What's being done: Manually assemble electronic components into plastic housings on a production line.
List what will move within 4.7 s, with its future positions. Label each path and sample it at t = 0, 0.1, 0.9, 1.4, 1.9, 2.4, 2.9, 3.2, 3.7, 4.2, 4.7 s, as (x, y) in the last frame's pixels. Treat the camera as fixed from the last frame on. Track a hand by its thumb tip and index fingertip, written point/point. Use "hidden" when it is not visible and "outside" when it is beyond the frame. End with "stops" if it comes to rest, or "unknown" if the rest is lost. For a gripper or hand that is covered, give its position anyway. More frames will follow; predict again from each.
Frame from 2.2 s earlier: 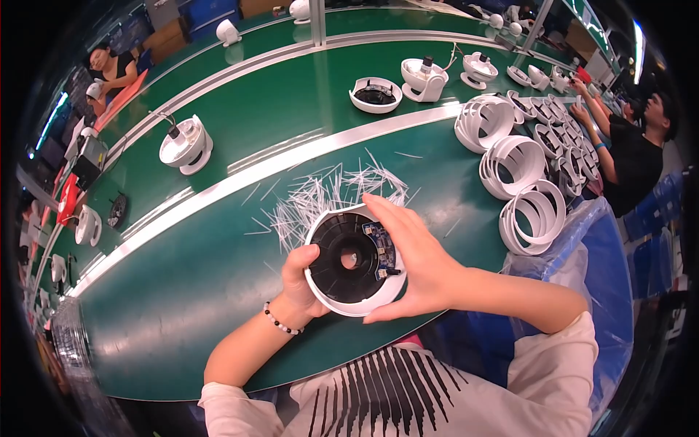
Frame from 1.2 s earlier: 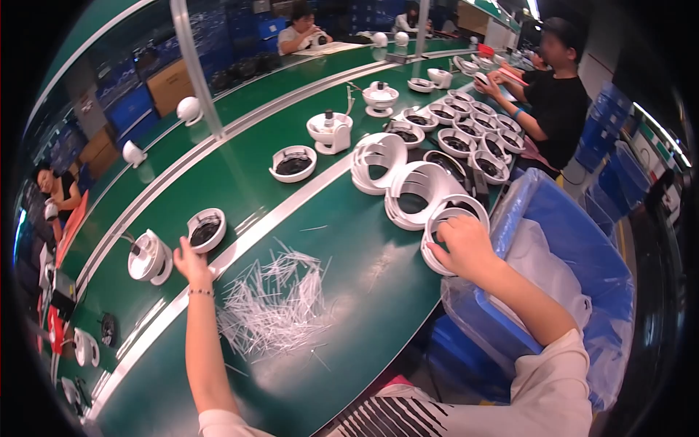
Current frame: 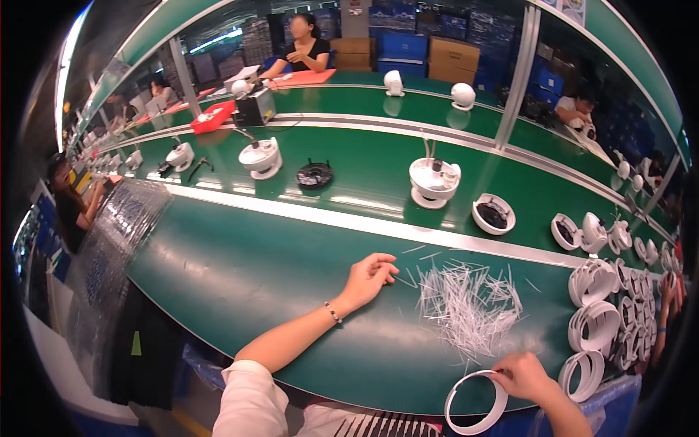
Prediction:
white plastic housing ring: (476, 402) (473, 396) (463, 380) (458, 375) (467, 373) (485, 365) (508, 342) (517, 335) (563, 303) (571, 316) (582, 325)
black disc with circuit board: (315, 175) (315, 175) (315, 175) (315, 175) (315, 175) (315, 175) (393, 184) (402, 185) (567, 286) (592, 313) (593, 322)
left hand: (388, 266)/(393, 260) (389, 266)/(394, 260) (391, 267)/(396, 262) (392, 267)/(397, 261) (393, 268)/(399, 262) (376, 205)/(380, 199) (378, 176)/(374, 158) (388, 183)/(380, 162) (499, 288)/(497, 264) (496, 279)/(520, 292) (491, 285)/(515, 295)
right hand: (491, 378)/(495, 374) (489, 374)/(493, 370) (461, 407)/(486, 343) (461, 411)/(485, 343) (474, 408)/(503, 336) (467, 405)/(498, 337) (476, 397)/(515, 324) (480, 392)/(524, 317) (537, 316)/(549, 298) (493, 357)/(553, 291) (488, 365)/(541, 294)

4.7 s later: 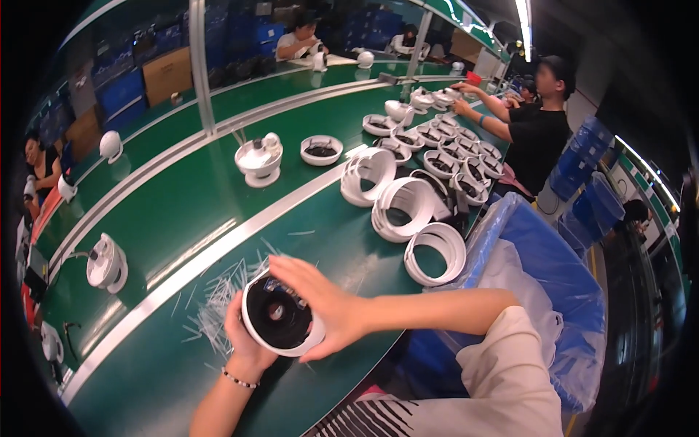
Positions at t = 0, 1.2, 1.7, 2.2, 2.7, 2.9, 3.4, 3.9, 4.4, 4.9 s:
white plastic housing ring: (282, 312) (271, 317) (272, 306) (199, 226) (220, 177) stops
black disc with circuit board: (278, 312) (259, 316) (267, 305) (197, 225) (220, 177) stops
black and yellow side cutters: (69, 332) (69, 332) (69, 332) (69, 332) (69, 332) (69, 332) (69, 332) (121, 297) (160, 337) (170, 335)
left hand: (238, 290)/(270, 275) (251, 299)/(285, 279) (233, 281)/(278, 272) (196, 220)/(211, 212) (161, 212)/(175, 222) (163, 217)/(174, 223) (106, 307)/(93, 307) (104, 307)/(106, 312) (133, 362)/(134, 351) (139, 365)/(146, 357)
right hand: (308, 354)/(277, 264) (320, 348)/(268, 274) (317, 354)/(275, 258) (314, 345)/(280, 273) (319, 355)/(283, 289) (320, 357)/(283, 294) (320, 347)/(287, 288) (315, 348)/(285, 294) (317, 357)/(283, 306) (319, 361)/(285, 315)

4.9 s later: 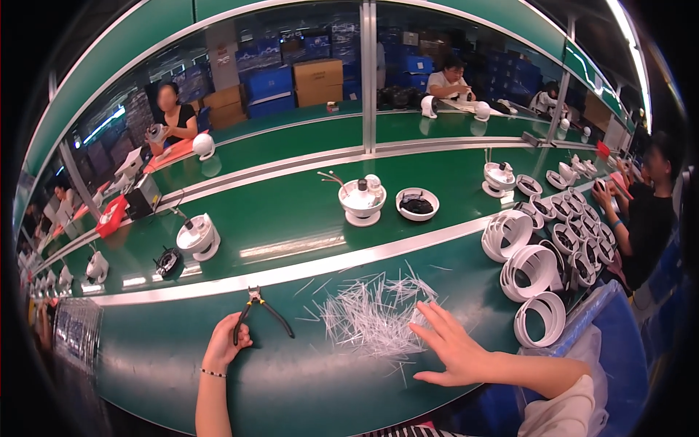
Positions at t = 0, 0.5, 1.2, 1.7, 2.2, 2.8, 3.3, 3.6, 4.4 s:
black and yellow side cutters: (259, 307) (226, 309) (217, 311) (215, 303) (220, 305) stops
right hand: (416, 373)/(410, 326) outside outside outside outside outside outside outside (339, 427)/(343, 421)

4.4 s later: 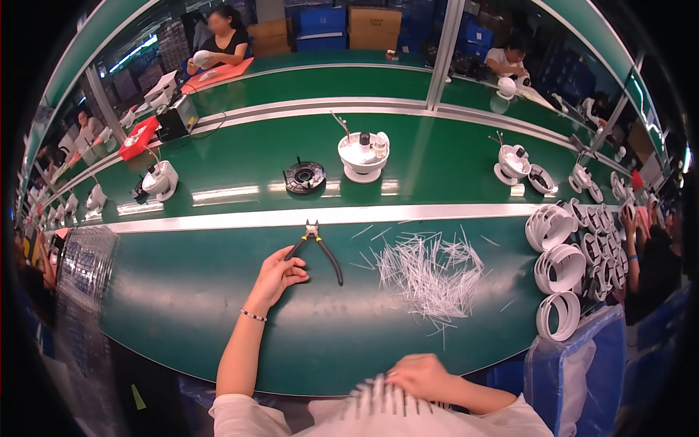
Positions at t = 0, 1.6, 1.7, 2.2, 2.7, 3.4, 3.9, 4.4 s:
black and yellow side cutters: (313, 244) (419, 137) (416, 139) (416, 137) (437, 134) (380, 291) (359, 332) (369, 334)
black disc with circuit board: (305, 177) (305, 177) (305, 177) (305, 177) (305, 177) (381, 184) (296, 266) (308, 269)
left hand: (291, 257)/(297, 247) (390, 149)/(389, 145) (391, 138)/(390, 136) (398, 131)/(396, 132) (405, 115)/(404, 119) (370, 174)/(367, 167) (287, 255)/(290, 245) (295, 257)/(300, 251)
right hand: (386, 384)/(390, 377) (439, 139)/(430, 124) (434, 140)/(423, 127) (434, 140)/(422, 128) (452, 137)/(451, 128) (410, 290)/(411, 277) (368, 353)/(378, 322) (573, 301)/(573, 293)

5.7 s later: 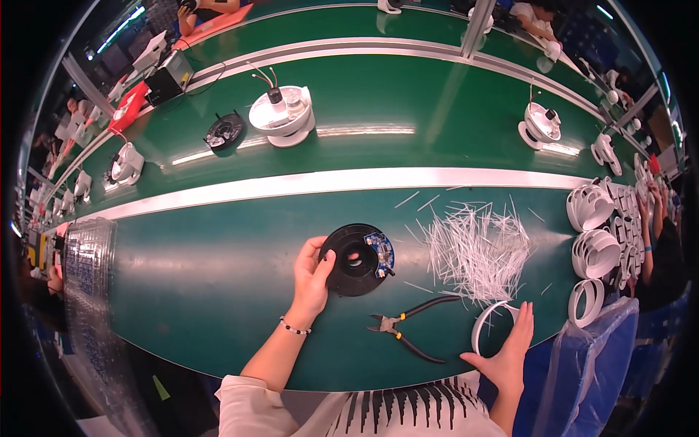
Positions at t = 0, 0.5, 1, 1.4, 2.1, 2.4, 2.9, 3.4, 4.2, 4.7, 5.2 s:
black and yellow side cutters: (406, 326) (406, 326) (406, 326) (406, 326) (406, 326) (406, 326) (406, 326) (441, 288) (430, 81) (482, 65) (484, 276)
black disc with circuit board: (356, 259) (373, 278) (348, 283) (342, 283) (348, 293) (378, 274) (469, 142) (587, 162) stops
white plastic housing ring: (497, 331) (431, 293) (351, 286) (344, 286) (345, 293) (371, 272) (471, 143) (586, 163) stops
black disc with circuit board: (224, 132) (224, 132) (224, 132) (224, 132) (224, 132) (224, 132) (224, 132) (224, 132) (224, 132) (224, 132) (366, 113)
left hand: (333, 251)/(333, 240) (344, 266)/(349, 251) (316, 249)/(361, 248) (277, 258)/(351, 238) (291, 277)/(341, 244) (269, 242)/(302, 225) (411, 117)/(427, 126) (399, 111)/(400, 99) (387, 77)/(382, 77) (414, 77)/(411, 75) (352, 106)/(340, 92)
right hand: (469, 356)/(529, 304) (401, 344)/(479, 251) (338, 334)/(388, 239) (336, 333)/(376, 241) (321, 333)/(370, 256) (390, 352)/(426, 291) (419, 369)/(406, 313) (478, 289)/(474, 259) (456, 83)/(446, 69) (501, 79)/(500, 64) (502, 290)/(493, 238)

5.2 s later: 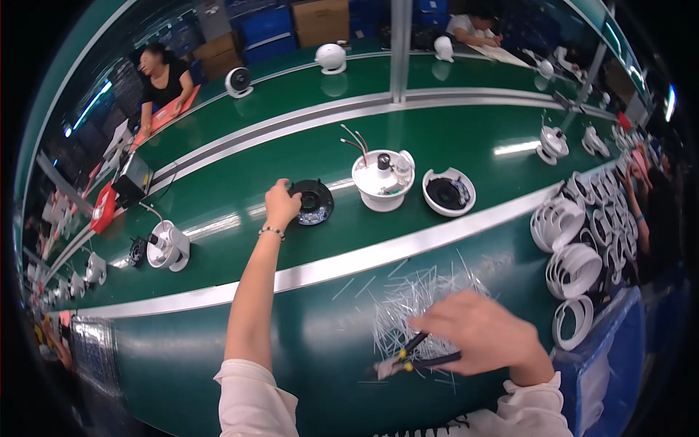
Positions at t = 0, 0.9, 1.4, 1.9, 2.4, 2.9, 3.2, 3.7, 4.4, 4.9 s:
black and yellow side cutters: (413, 357) (351, 420) stops
black disc with circuit board: (310, 202) (293, 254) (282, 287) (297, 290) (291, 288) (364, 344) (351, 367) (347, 375) (340, 372) (336, 372)
white plastic housing ring: (573, 321) (573, 321) (580, 312) (496, 361) (487, 360) (377, 355) (353, 376) (348, 386) (335, 381) (331, 385)
right hand: (438, 363)/(417, 324) (552, 318)/(570, 307) (582, 315)/(582, 313) (479, 368)/(483, 373) (471, 387)/(507, 330) (356, 393)/(420, 321) (346, 416)/(373, 344) (346, 424)/(351, 360) (331, 417)/(345, 352) (320, 420)/(359, 363)

